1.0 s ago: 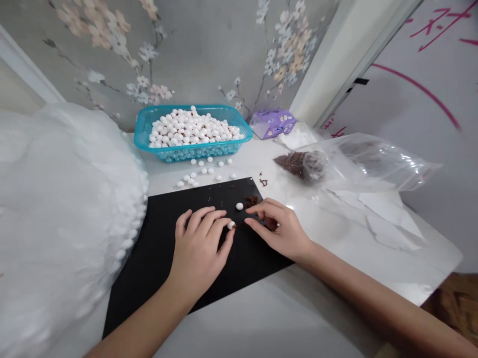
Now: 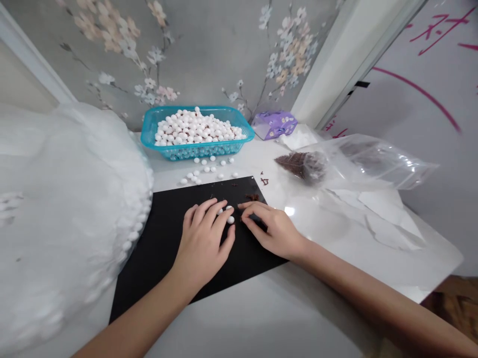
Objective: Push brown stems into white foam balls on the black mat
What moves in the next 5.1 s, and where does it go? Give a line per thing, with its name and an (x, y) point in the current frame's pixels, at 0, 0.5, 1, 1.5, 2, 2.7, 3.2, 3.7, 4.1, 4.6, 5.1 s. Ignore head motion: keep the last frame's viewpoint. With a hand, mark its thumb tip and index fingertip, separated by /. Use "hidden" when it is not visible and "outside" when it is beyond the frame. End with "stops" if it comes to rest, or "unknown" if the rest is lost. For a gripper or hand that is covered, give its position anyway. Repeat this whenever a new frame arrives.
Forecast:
white foam ball: (229, 209) (225, 203) (231, 213) (242, 232) (239, 227) (239, 227) (239, 226) (238, 226) (234, 219) (228, 217) (219, 211)
small brown stem: hidden hidden (251, 209) (251, 214) (242, 223) (242, 224) (241, 225) (239, 225) (233, 218) (228, 216) (217, 210)
left hand: (230, 225)/(233, 211) (229, 222)/(234, 204) (230, 224)/(239, 220) (239, 232)/(242, 230) (237, 229)/(239, 227) (238, 230)/(237, 229) (238, 229)/(236, 231) (238, 229)/(236, 231) (231, 224)/(233, 223) (225, 221)/(227, 219) (217, 215)/(217, 212)
right hand: (247, 219)/(243, 223) (248, 223)/(244, 226) (256, 213)/(254, 215) (257, 217)/(251, 218) (250, 226)/(243, 228) (254, 231)/(242, 232) (256, 234)/(244, 236) (256, 238)/(241, 238) (246, 185)/(240, 184) (232, 176)/(232, 171) (217, 176)/(217, 173)

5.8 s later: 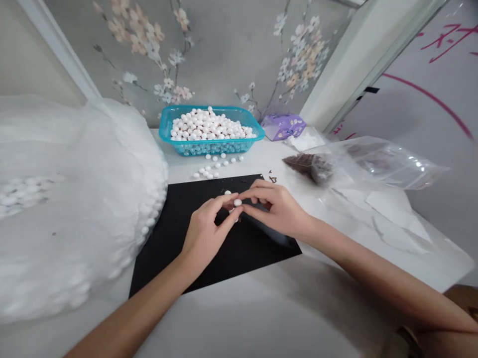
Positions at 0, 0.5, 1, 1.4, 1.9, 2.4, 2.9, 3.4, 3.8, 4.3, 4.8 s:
white foam ball: (238, 202) (253, 226) (246, 222) (244, 217) (243, 218) (244, 218) (243, 217) stops
small brown stem: hidden hidden (250, 204) (246, 212) (245, 216) (245, 214) (245, 215) stops
left hand: (239, 209)/(238, 198) (252, 227)/(253, 226) (247, 222)/(245, 223) (243, 218)/(242, 221) (243, 218)/(242, 220) (243, 218)/(243, 220) (243, 218)/(242, 221) (244, 217)/(243, 221) (243, 217)/(241, 221) (241, 222)/(243, 221) (240, 221)/(243, 218)
right hand: (244, 206)/(237, 203) (259, 201)/(254, 201) (254, 203)/(253, 205) (251, 212)/(249, 213) (251, 217)/(247, 218) (252, 215)/(246, 218) (253, 217)/(247, 221) (256, 225)/(248, 225) (250, 219)/(252, 224) (210, 175)/(208, 174) (223, 170)/(219, 165)

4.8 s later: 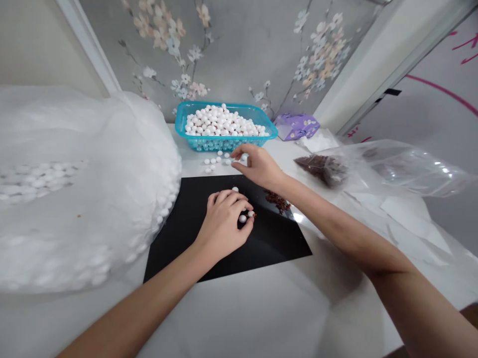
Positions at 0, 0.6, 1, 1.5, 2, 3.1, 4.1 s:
white foam ball: hidden (259, 211) (260, 212) (250, 210) (250, 218) (233, 195) (236, 198)
white foam ball: hidden (349, 255) (349, 264) (265, 213) (258, 246) stops
left hand: (250, 216)/(253, 213) (258, 213)/(258, 212) (258, 215)/(259, 213) (250, 212)/(251, 210) (250, 220)/(253, 216) (234, 195)/(235, 193) (236, 199)/(238, 199)
right hand: (235, 165)/(231, 160) (290, 202)/(289, 205) (347, 266)/(350, 268) (272, 219)/(265, 212) (291, 210)/(282, 209) (245, 196)/(243, 200) (242, 197)/(244, 199)

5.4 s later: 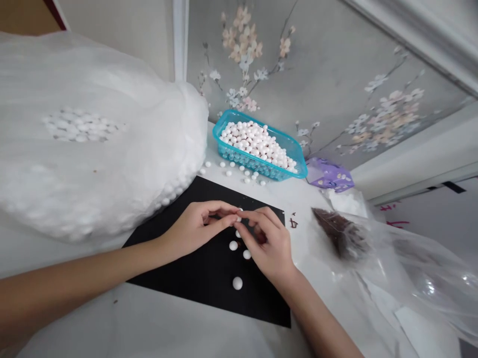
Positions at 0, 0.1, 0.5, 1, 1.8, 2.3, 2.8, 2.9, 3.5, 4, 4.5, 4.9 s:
white foam ball: (238, 218) (238, 219) (233, 210) (233, 213) (242, 224) (242, 225) (240, 222) (240, 222) (234, 215) (231, 231) (232, 237) (232, 237)
white foam ball: hidden hidden hidden hidden hidden hidden hidden hidden (263, 184) (260, 188) (242, 232) (240, 218)
small brown stem: hidden hidden hidden (271, 226) (250, 216) (245, 220) (242, 218) (242, 218) hidden hidden hidden hidden
left hand: (237, 219)/(241, 211) (238, 218)/(241, 214) (236, 210)/(235, 210) (237, 214)/(236, 213) (242, 224)/(245, 223) (242, 222)/(243, 225) (240, 220)/(240, 224) (240, 219)/(240, 223) (240, 218)/(236, 220) (234, 237)/(234, 232) (244, 232)/(243, 230) (240, 220)/(242, 216)
right hand: (240, 226)/(236, 216) (241, 228)/(237, 217) (273, 209)/(266, 206) (278, 227)/(271, 227) (261, 221)/(252, 218) (251, 229)/(244, 221) (245, 230)/(241, 220) (244, 229)/(241, 220) (258, 202)/(259, 199) (261, 193)/(260, 191) (247, 235)/(243, 228) (278, 226)/(268, 227)

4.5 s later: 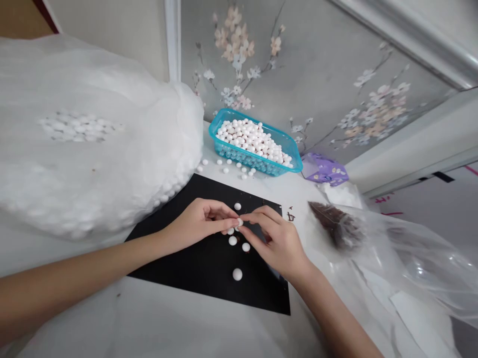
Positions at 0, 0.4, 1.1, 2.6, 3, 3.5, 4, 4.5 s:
white foam ball: (239, 223) (237, 210) (244, 222) (229, 212) (225, 215) hidden hidden hidden
white foam ball: hidden hidden hidden (244, 176) (239, 178) (235, 218) (231, 208) (239, 215)
small brown stem: hidden (266, 219) (249, 213) hidden hidden hidden hidden hidden
small brown stem: hidden hidden hidden hidden hidden hidden (265, 229) (245, 220)
left hand: (241, 223)/(241, 222) (237, 212)/(240, 209) (244, 221)/(247, 224) (234, 214)/(231, 212) (229, 215)/(232, 215) (237, 214)/(237, 221) (234, 207)/(235, 209) (239, 218)/(241, 213)
right hand: (245, 227)/(240, 220) (275, 219)/(266, 221) (258, 216)/(254, 217) (249, 182)/(249, 177) (241, 182)/(239, 179) (251, 222)/(246, 213) (274, 230)/(267, 234) (251, 218)/(251, 222)

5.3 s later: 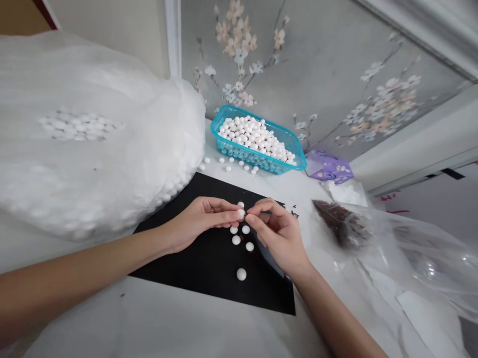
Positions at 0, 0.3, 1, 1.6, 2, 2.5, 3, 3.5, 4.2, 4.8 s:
white foam ball: (241, 214) (240, 215) (239, 215) (234, 200) (235, 213) (228, 228) hidden hidden hidden hidden
white foam ball: hidden hidden hidden hidden (229, 169) (277, 227) (255, 248) (250, 238) (247, 233) (246, 228)
left hand: (242, 217)/(244, 216) (242, 218)/(243, 216) (239, 219)/(240, 217) (234, 203)/(237, 199) (237, 217)/(242, 210) (227, 229)/(231, 230) (253, 252)/(260, 246) (250, 239)/(254, 236) (249, 232)/(251, 229) (247, 225)/(250, 223)
right hand: (249, 217)/(251, 217) (248, 218)/(249, 216) (245, 218)/(245, 214) (228, 170)/(229, 163) (231, 171)/(229, 169) (280, 231)/(281, 227) (265, 260)/(261, 251) (281, 232)/(270, 227) (278, 227)/(271, 230) (271, 220)/(267, 222)

